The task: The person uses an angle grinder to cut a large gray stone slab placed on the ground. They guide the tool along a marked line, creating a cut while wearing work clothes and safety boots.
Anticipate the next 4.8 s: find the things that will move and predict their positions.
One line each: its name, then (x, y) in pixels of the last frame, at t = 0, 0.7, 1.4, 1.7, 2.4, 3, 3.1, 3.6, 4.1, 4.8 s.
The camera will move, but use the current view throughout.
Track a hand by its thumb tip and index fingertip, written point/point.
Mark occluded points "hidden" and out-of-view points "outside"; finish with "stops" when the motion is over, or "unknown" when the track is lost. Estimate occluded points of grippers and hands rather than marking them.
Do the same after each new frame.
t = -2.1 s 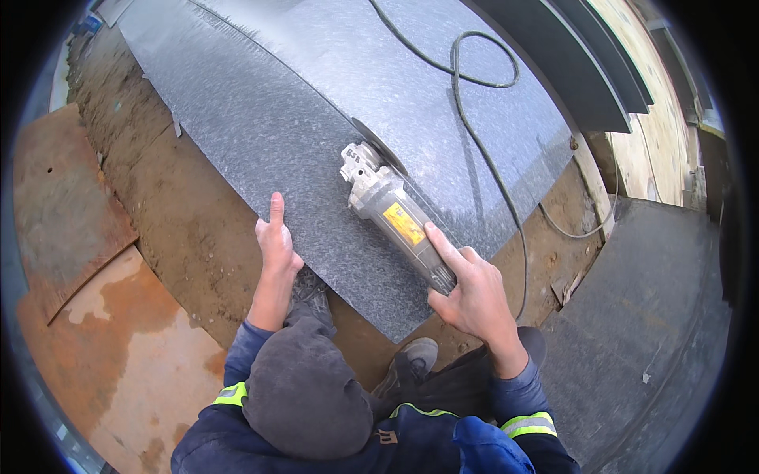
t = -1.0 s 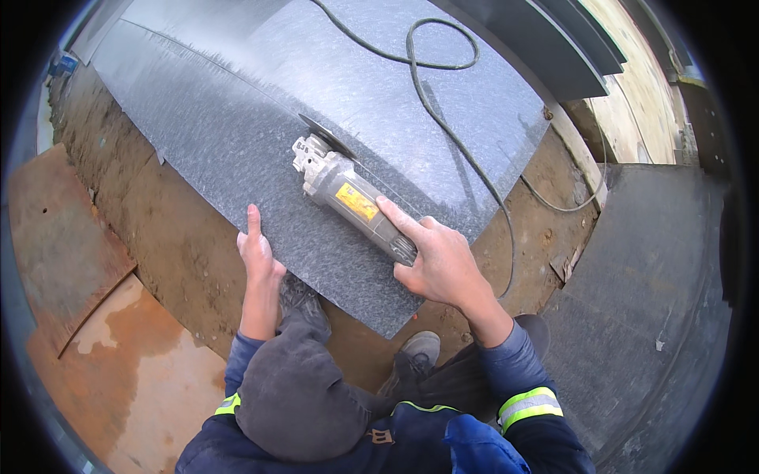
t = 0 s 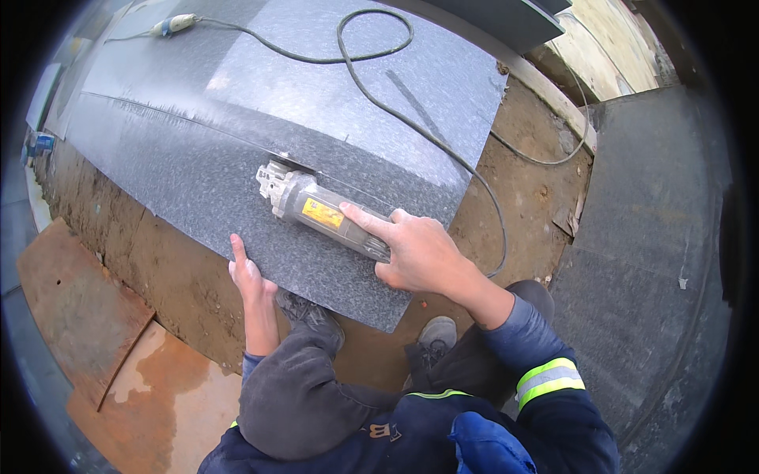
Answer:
gray angle grinder with yellow label: (320, 209) (326, 208) (337, 208) (333, 199) (335, 207) (340, 219) (335, 214) (346, 221) (335, 210) (340, 214)
right hand: (388, 263)/(343, 207) (394, 262)/(351, 206) (405, 259)/(362, 200) (401, 253)/(358, 193) (399, 258)/(358, 201) (410, 272)/(366, 214) (406, 268)/(361, 211) (413, 272)/(374, 218) (399, 262)/(364, 209) (407, 268)/(366, 211)

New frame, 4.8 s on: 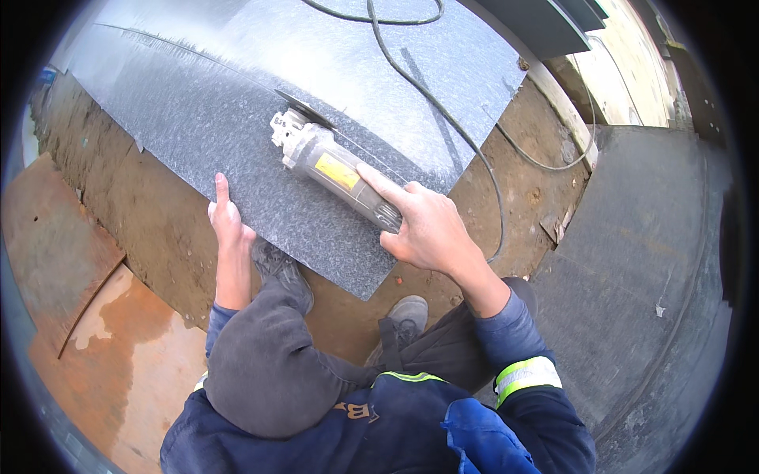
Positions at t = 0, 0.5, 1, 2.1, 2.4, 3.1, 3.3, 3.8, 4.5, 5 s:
gray angle grinder with yellow label: (334, 167) (351, 184) (335, 171) (355, 186) (345, 178) (359, 190) (346, 179) (365, 196) (357, 187) (352, 181)
right hand: (394, 234)/(363, 168) (411, 254)/(379, 186) (396, 237)/(362, 173) (414, 257)/(382, 193) (403, 246)/(371, 183) (416, 255)/(384, 194) (406, 247)/(373, 184) (422, 262)/(393, 199) (416, 256)/(386, 192) (408, 246)/(376, 183)

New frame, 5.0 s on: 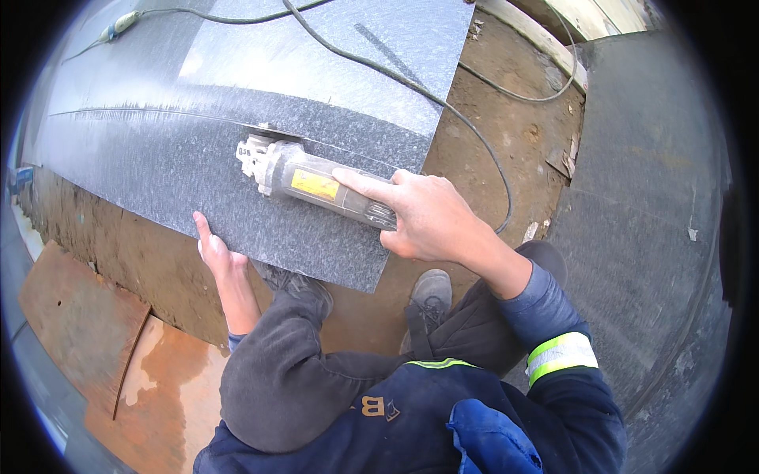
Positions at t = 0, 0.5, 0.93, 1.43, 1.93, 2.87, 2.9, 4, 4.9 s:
gray angle grinder with yellow label: (314, 179) (340, 192) (316, 179) (352, 193) (315, 174) (338, 193) (334, 193) (327, 182) (341, 188)
left hand: (195, 211)/(212, 204) (196, 212)/(214, 206) (198, 213)/(216, 206) (204, 211)/(220, 210) (221, 210)/(228, 209) (221, 213)/(234, 216) (221, 213)/(234, 217) stops
right hand: (395, 229)/(338, 174) (421, 246)/(367, 189) (397, 229)/(342, 175) (429, 245)/(379, 192) (389, 223)/(339, 170) (413, 242)/(363, 189) (410, 241)/(359, 188) (406, 233)/(357, 179) (414, 238)/(368, 184)

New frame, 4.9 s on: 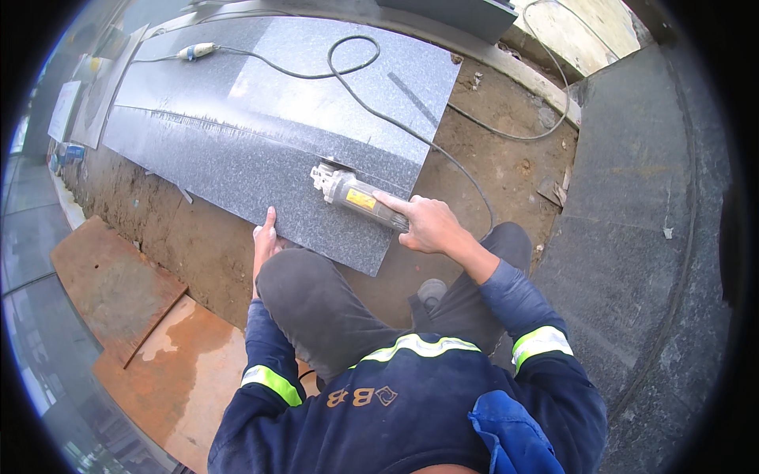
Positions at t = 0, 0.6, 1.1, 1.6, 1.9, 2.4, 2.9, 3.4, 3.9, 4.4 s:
gray angle grinder with yellow label: (358, 196) (372, 203) (360, 196) (376, 205) (370, 201) (376, 204) (369, 200) (381, 207) (369, 200) (388, 209)
right hand: (407, 235)/(376, 194) (424, 244)/(391, 202) (407, 235)/(376, 194) (427, 246)/(393, 205) (420, 242)/(387, 201) (426, 247)/(394, 205) (419, 241)/(388, 201) (431, 250)/(400, 207) (418, 240)/(387, 199) (438, 254)/(405, 210)

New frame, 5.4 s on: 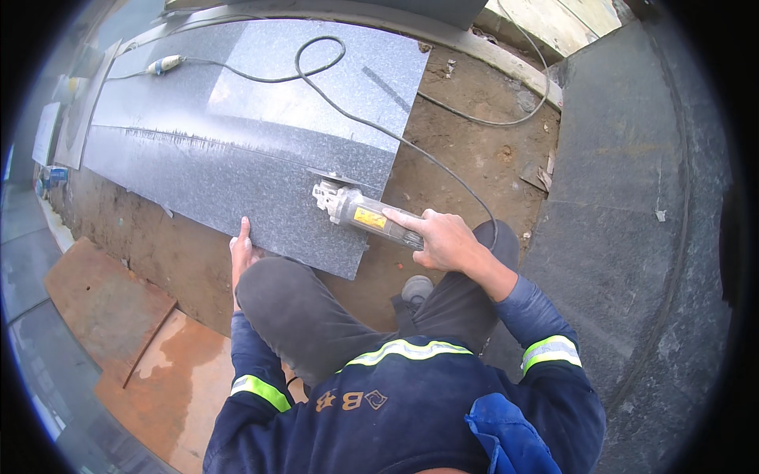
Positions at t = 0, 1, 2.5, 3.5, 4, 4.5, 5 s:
gray angle grinder with yellow label: (368, 213) (368, 211) (354, 206) (372, 213) (381, 216) (389, 221) (394, 224)
right hand: (422, 254)/(386, 211) (422, 253)/(388, 209) (407, 244)/(372, 204) (422, 254)/(392, 211) (436, 256)/(402, 214) (443, 260)/(410, 219) (449, 262)/(416, 220)

